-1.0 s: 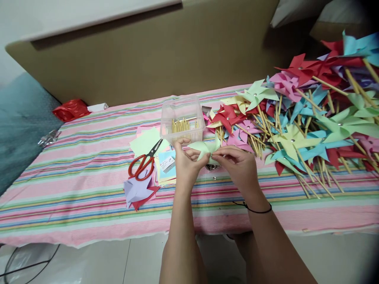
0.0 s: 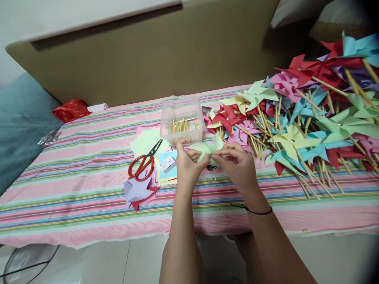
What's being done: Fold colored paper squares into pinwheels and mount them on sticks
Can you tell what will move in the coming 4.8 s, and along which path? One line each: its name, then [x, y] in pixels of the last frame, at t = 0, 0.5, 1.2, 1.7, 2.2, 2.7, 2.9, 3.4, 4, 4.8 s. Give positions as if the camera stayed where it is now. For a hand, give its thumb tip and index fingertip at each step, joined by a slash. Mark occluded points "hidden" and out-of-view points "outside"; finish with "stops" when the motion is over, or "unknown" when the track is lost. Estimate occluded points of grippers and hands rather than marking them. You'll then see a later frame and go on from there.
left hand: [211, 155]/[192, 144] [212, 155]/[193, 144] [212, 155]/[193, 144] [212, 155]/[193, 144] [212, 155]/[193, 142] [213, 157]/[194, 144] [214, 157]/[195, 144] [214, 158]/[195, 145] [213, 155]/[196, 144] [216, 157]/[200, 144]
right hand: [214, 155]/[213, 155] [214, 155]/[214, 155] [215, 154]/[214, 154] [213, 156]/[230, 142] [213, 156]/[233, 131] [213, 156]/[234, 130] [214, 156]/[233, 131] [215, 156]/[237, 128] stops

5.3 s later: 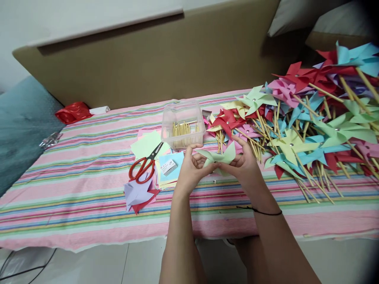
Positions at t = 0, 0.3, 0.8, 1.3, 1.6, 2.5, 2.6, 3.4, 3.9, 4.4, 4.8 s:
light green paper pinwheel: [217, 158] [209, 155] [150, 151] [138, 154] [136, 157] [170, 159] [175, 157] [188, 153] [190, 153] [191, 154] [196, 156]
wooden stick: hidden hidden hidden hidden hidden [190, 155] [195, 155] [205, 160] [207, 159] [209, 159] [214, 161]
left hand: [220, 165]/[203, 148] [206, 156]/[189, 147] [150, 150]/[145, 153] [135, 156]/[129, 155] [133, 156]/[128, 153] [167, 156]/[162, 145] [173, 155]/[168, 143] [190, 150]/[179, 135] [194, 151]/[179, 136] [194, 151]/[179, 137] [198, 154]/[182, 135]
right hand: [217, 161]/[231, 135] [215, 160]/[226, 137] [198, 155]/[205, 144] [178, 131]/[177, 131] [175, 135]/[179, 133] [193, 161]/[191, 164] [198, 161]/[194, 162] [213, 164]/[207, 165] [215, 164]/[207, 164] [217, 164]/[209, 163] [223, 167]/[214, 161]

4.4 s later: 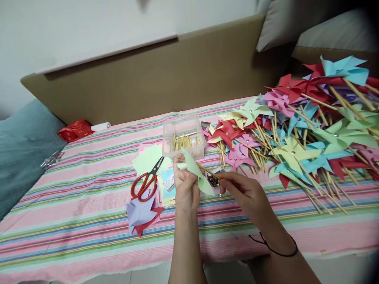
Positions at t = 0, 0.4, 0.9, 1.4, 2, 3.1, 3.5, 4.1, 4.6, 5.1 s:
light green paper pinwheel: [195, 171] [201, 174] [196, 176] [194, 177] [204, 162] [205, 167] [204, 167] [195, 162] [196, 158] [201, 156]
wooden stick: [213, 175] [218, 178] [219, 182] [218, 186] [220, 188] [221, 194] [220, 194] [215, 183] [216, 175] [218, 178]
left hand: [198, 169]/[181, 153] [202, 172]/[184, 151] [198, 174]/[183, 153] [196, 172]/[180, 154] [201, 163]/[186, 157] [203, 168]/[187, 159] [204, 169]/[186, 154] [196, 162]/[176, 160] [190, 161]/[178, 164] [199, 164]/[191, 162]
right hand: [222, 180]/[214, 179] [228, 183]/[219, 177] [226, 188]/[214, 179] [220, 189]/[210, 186] [216, 181]/[212, 182] [215, 187]/[211, 187] [215, 189]/[211, 189] [218, 191]/[219, 190] [225, 187]/[225, 189] [223, 190]/[222, 191]

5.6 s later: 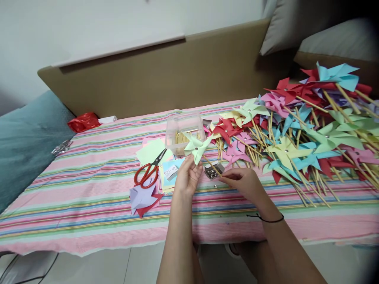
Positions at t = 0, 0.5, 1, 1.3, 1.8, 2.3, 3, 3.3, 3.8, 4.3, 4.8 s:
light green paper pinwheel: [197, 148] [180, 152] [186, 146] [188, 147] [186, 150] [189, 150] [190, 150] [189, 150] [190, 151] [193, 153] [194, 155]
wooden stick: [213, 166] [206, 162] [210, 158] [210, 158] [209, 160] [211, 159] [211, 158] [212, 159] [213, 159] [215, 161] [215, 162]
left hand: [193, 157]/[193, 155] [189, 160]/[192, 156] [195, 157]/[195, 154] [202, 157]/[197, 147] [201, 154]/[200, 150] [204, 157]/[203, 155] [195, 154]/[186, 149] [192, 154]/[181, 151] [190, 154]/[178, 152] [190, 153]/[188, 152] [193, 154]/[184, 152]
right hand: [219, 178]/[220, 178] [221, 173]/[221, 172] [222, 169]/[224, 168] [223, 169]/[225, 168] [224, 169]/[226, 168] [227, 167]/[229, 166] [228, 168]/[230, 167] [228, 168]/[230, 167] [230, 167]/[232, 166] [232, 168]/[233, 167] [235, 168]/[236, 166]

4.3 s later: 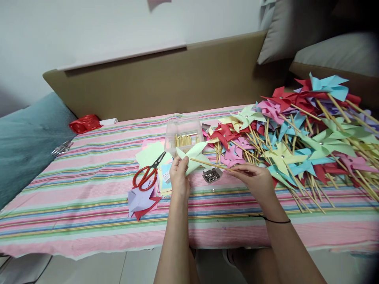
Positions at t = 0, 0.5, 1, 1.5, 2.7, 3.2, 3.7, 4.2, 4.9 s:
light green paper pinwheel: [191, 157] [193, 159] [212, 131] [192, 134] [304, 159] [299, 153] [302, 158] [296, 161] [296, 161]
wooden stick: [213, 165] [213, 166] [224, 151] [201, 155] [319, 187] [314, 181] [317, 186] [308, 192] [308, 192]
left hand: [188, 157]/[187, 156] [191, 158]/[183, 155] [186, 154]/[189, 154] [207, 158]/[209, 158] [212, 174]/[212, 179] [208, 173]/[209, 176] [187, 166]/[190, 171] [174, 167]/[176, 168] [170, 175]/[167, 171]
right hand: [229, 172]/[231, 171] [232, 172]/[233, 171] [232, 166]/[231, 167] [211, 175]/[209, 175] [335, 205]/[328, 207] [323, 198]/[321, 196] [333, 199]/[325, 200] [303, 216]/[297, 215] [186, 182]/[181, 182]

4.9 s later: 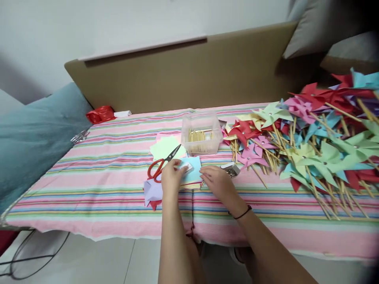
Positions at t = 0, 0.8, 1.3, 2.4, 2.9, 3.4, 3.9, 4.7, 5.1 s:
small white labeled box: [185, 168] [168, 163] [183, 168] [187, 199] stops
light blue paper square: [191, 170] [187, 164] [200, 157] hidden hidden hidden hidden hidden hidden
left hand: [186, 167]/[182, 163] [169, 161]/[170, 167] [187, 170]/[183, 169] unknown
right hand: [203, 175]/[197, 175] [199, 172]/[197, 174] [219, 159]/[217, 161] unknown

